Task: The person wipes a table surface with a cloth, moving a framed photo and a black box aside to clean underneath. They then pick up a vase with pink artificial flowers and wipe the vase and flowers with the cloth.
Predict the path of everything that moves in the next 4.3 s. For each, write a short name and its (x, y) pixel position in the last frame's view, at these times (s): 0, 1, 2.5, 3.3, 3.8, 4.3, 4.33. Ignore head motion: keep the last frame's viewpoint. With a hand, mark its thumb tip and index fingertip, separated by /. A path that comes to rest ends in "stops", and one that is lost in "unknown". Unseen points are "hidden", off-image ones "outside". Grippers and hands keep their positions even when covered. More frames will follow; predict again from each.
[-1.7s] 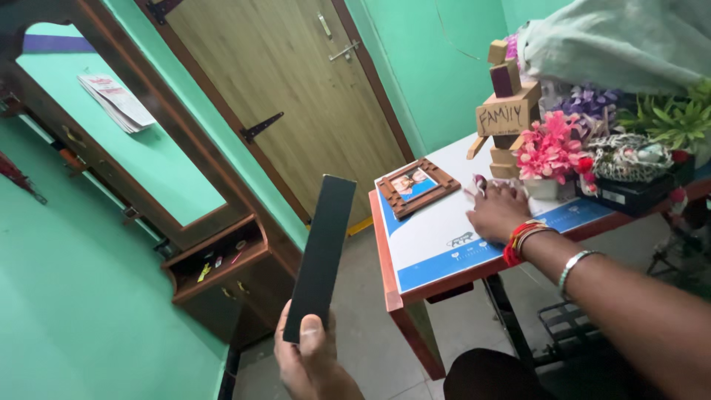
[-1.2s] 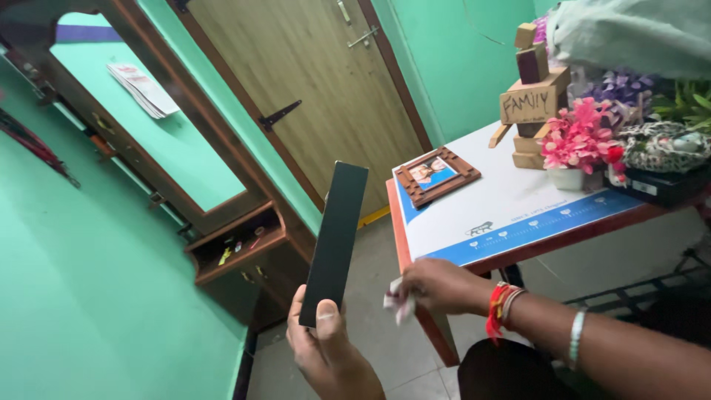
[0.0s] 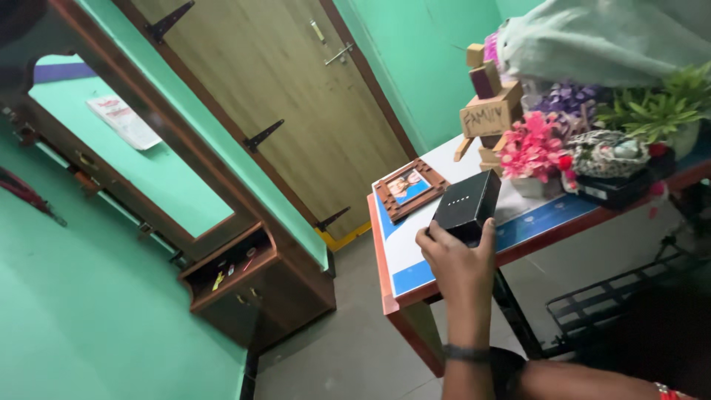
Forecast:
black flat box: (467, 204) (500, 203) stops
white and maroon cloth: (380, 295) (407, 237) (412, 268) (413, 284) (400, 255) (432, 269) (432, 269)
left hand: (493, 219)/(431, 220) (392, 249)/(400, 241) (409, 253)/(388, 245) (396, 264)/(399, 263) (399, 246)/(389, 245) (428, 251)/(410, 242) (424, 249)/(406, 240)
right hand: outside (397, 276)/(394, 262) (562, 342)/(550, 330) (570, 341)/(559, 333) (569, 346)/(561, 340) (570, 352)/(567, 352) (570, 353)/(565, 352)

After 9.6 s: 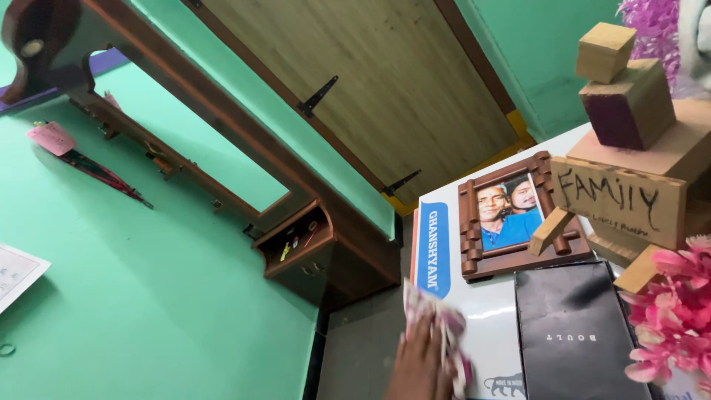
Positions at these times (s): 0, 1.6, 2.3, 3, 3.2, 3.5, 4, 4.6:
white and maroon cloth: (441, 328) outside (468, 290) (513, 293) (521, 299) (537, 291) (483, 333) (457, 329)
left hand: (445, 364)/(434, 326) outside (434, 396)/(417, 358) (479, 289)/(471, 262) (485, 313)/(476, 287) (468, 297)/(473, 287) (451, 315)/(449, 298) (444, 322)/(424, 300)

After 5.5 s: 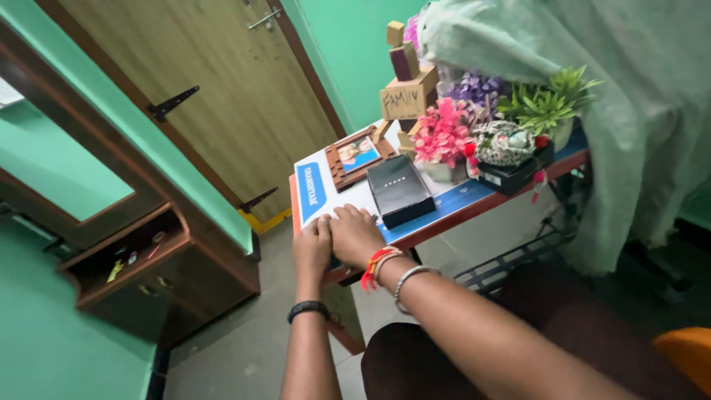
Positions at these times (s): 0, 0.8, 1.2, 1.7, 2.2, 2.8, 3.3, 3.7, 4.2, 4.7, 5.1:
white and maroon cloth: hidden (333, 222) (331, 226) (329, 232) hidden hidden hidden (330, 249) (334, 254) stops
white vase with pink-purple flowers: (412, 33) (412, 33) (412, 33) (412, 33) (412, 33) (412, 54) (383, 56) (331, 62) (310, 162) (310, 186) (308, 183)
left hand: (323, 217)/(327, 216) (324, 219)/(326, 209) (330, 214)/(328, 210) (324, 189)/(306, 177) (394, 91)/(374, 64) (410, 80)/(411, 61) (365, 59)/(361, 47) (301, 59)/(296, 50) (273, 165)/(273, 154) (279, 191)/(270, 177) (278, 172)/(266, 170)
right hand: (333, 232)/(329, 223) (338, 236)/(335, 223) (342, 244)/(331, 220) (330, 245)/(332, 239) (335, 268)/(327, 237) (340, 272)/(333, 245) (338, 271)/(334, 248) (332, 264)/(327, 243) (332, 258)/(326, 250) (335, 264)/(331, 257) (335, 261)/(332, 256)

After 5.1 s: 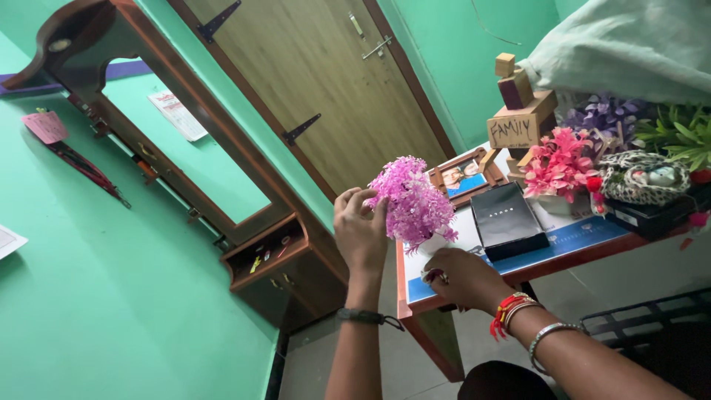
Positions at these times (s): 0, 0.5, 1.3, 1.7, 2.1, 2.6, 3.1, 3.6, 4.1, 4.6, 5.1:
white and maroon cloth: (434, 277) (437, 276) (439, 278) (438, 279) (438, 280) (438, 279) (436, 275) (432, 267) (450, 242) stops
white vase with pink-purple flowers: (414, 209) (422, 207) (424, 208) (433, 213) (422, 218) (422, 213) (428, 209) (418, 205) (418, 203) (406, 196) (394, 211)
left hand: (386, 195)/(375, 193) (396, 161)/(376, 142) (393, 164)/(388, 164) (419, 183)/(409, 160) (397, 177)/(394, 171) (397, 160)/(394, 162) (413, 162)/(409, 165) (361, 222)/(363, 224) (438, 238)/(410, 212) (436, 234)/(426, 222) (404, 229)/(401, 223)
right hand: (433, 281)/(430, 275) (433, 280)/(432, 274) (436, 282)/(435, 276) (434, 283)/(433, 275) (434, 284)/(433, 277) (434, 284)/(434, 277) (434, 281)/(435, 274) (441, 266)/(434, 262) (459, 240)/(450, 235) (459, 239)/(449, 234) (456, 240)/(452, 223)

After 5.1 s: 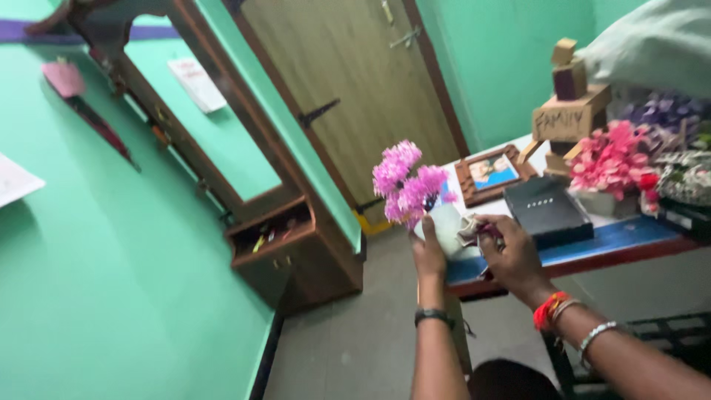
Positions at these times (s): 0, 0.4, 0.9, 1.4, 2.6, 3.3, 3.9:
white and maroon cloth: (474, 231) (448, 212) (463, 204) (468, 205) (478, 214) (469, 234) (465, 235)
white vase with pink-purple flowers: (420, 198) (424, 185) (429, 190) (430, 187) (442, 183) (438, 186) (430, 190)
left hand: (426, 218)/(419, 213) (438, 218)/(416, 219) (442, 214)/(417, 219) (437, 216)/(416, 211) (446, 215)/(427, 208) (431, 215)/(428, 209) (442, 213)/(410, 208)
right hand: (484, 233)/(481, 215) (446, 227)/(449, 199) (462, 219)/(462, 200) (469, 213)/(471, 192) (471, 216)/(474, 193) (465, 214)/(463, 204) (462, 215)/(459, 200)

